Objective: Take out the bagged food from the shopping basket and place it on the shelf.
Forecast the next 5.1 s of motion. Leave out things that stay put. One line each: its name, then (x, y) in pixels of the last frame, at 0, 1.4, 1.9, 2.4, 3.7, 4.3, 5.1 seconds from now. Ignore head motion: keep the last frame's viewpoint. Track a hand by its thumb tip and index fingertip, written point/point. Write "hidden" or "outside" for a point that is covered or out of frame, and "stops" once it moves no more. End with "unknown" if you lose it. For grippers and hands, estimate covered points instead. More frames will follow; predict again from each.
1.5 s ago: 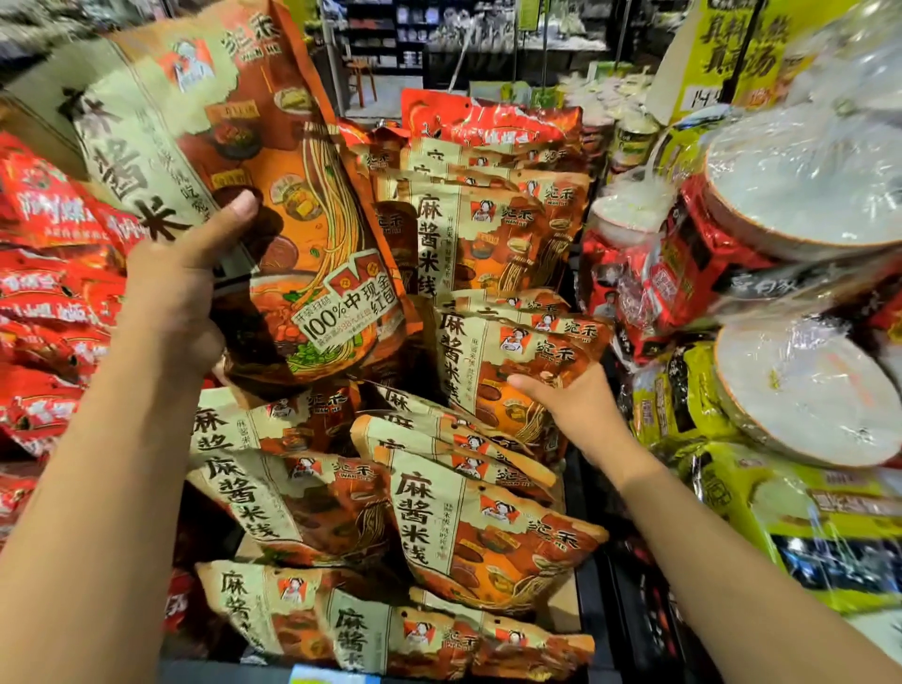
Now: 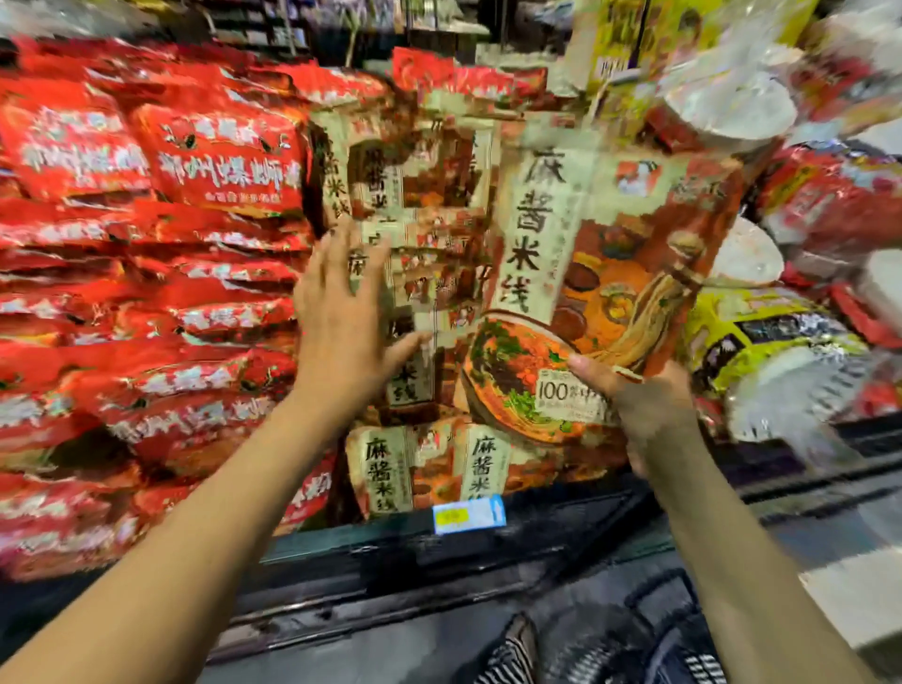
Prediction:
orange and cream rice noodle pouch: (592, 289) hidden (490, 329) (441, 318) (414, 347) (405, 346) (405, 341)
orange and cream rice noodle pouch: (589, 339) (589, 339) (589, 339) (589, 339) (589, 339) (570, 351) (554, 332)
left hand: (422, 332)/(379, 238) (412, 371)/(431, 286) (441, 359)/(397, 253) (436, 334)/(359, 252) (433, 405)/(396, 304) (451, 398)/(362, 328) (448, 384)/(365, 328)

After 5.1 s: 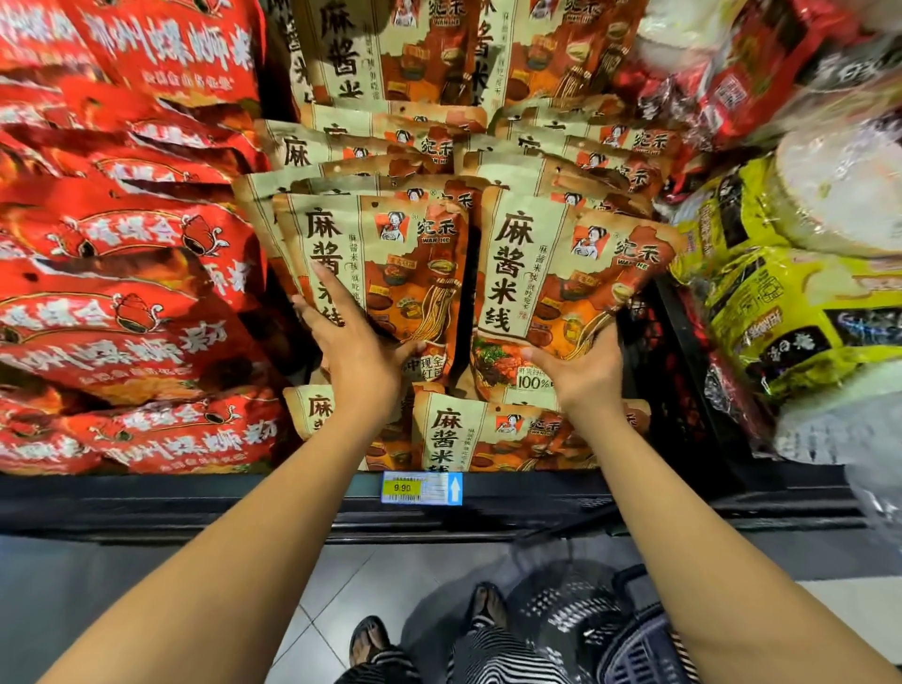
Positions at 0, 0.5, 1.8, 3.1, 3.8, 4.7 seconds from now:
orange and cream rice noodle pouch: (383, 282) (386, 285) (374, 304) stops
orange and cream rice noodle pouch: (388, 49) (388, 49) (395, 63) (432, 56) (412, 52) (401, 54)
orange and cream rice noodle pouch: (561, 293) (576, 323) (561, 326) stops
left hand: (419, 342)/(314, 266) (448, 255)/(335, 172) (355, 34)/(323, 17) (373, 13)/(357, 48) (338, 9)/(328, 42) (222, 143)/(166, 117)
right hand: (522, 352)/(573, 314) (567, 316)/(649, 267) (449, 44)/(456, 26) (485, 34)/(493, 34) (467, 18)/(484, 34) (403, 116)/(452, 122)

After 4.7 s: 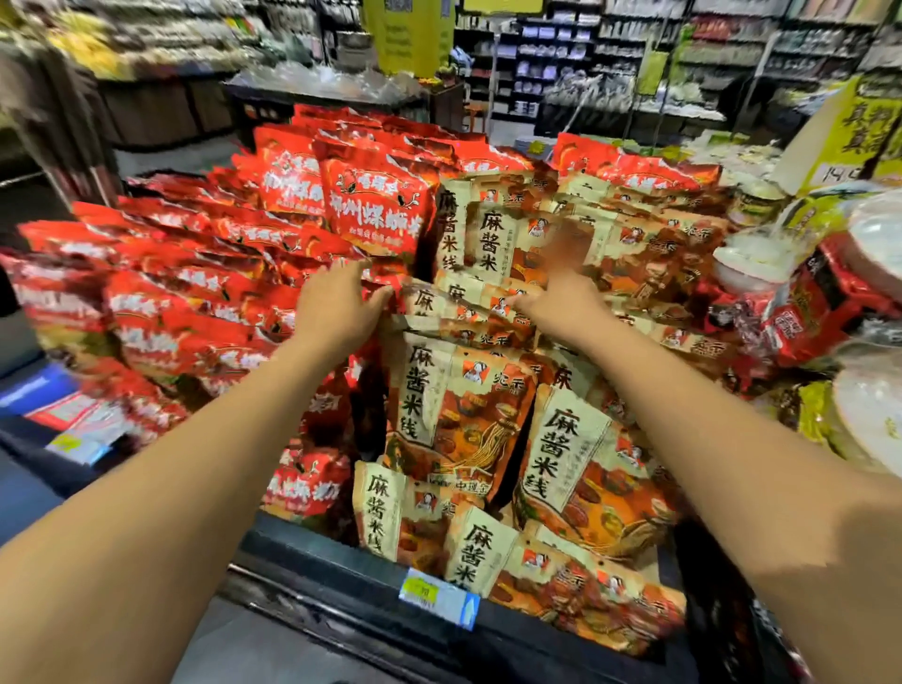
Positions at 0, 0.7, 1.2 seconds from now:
left hand: (389, 285)/(362, 263) (289, 279)/(282, 236) (201, 267)/(201, 240)
right hand: (509, 293)/(542, 304) (333, 263)/(369, 266) (291, 284)/(335, 275)

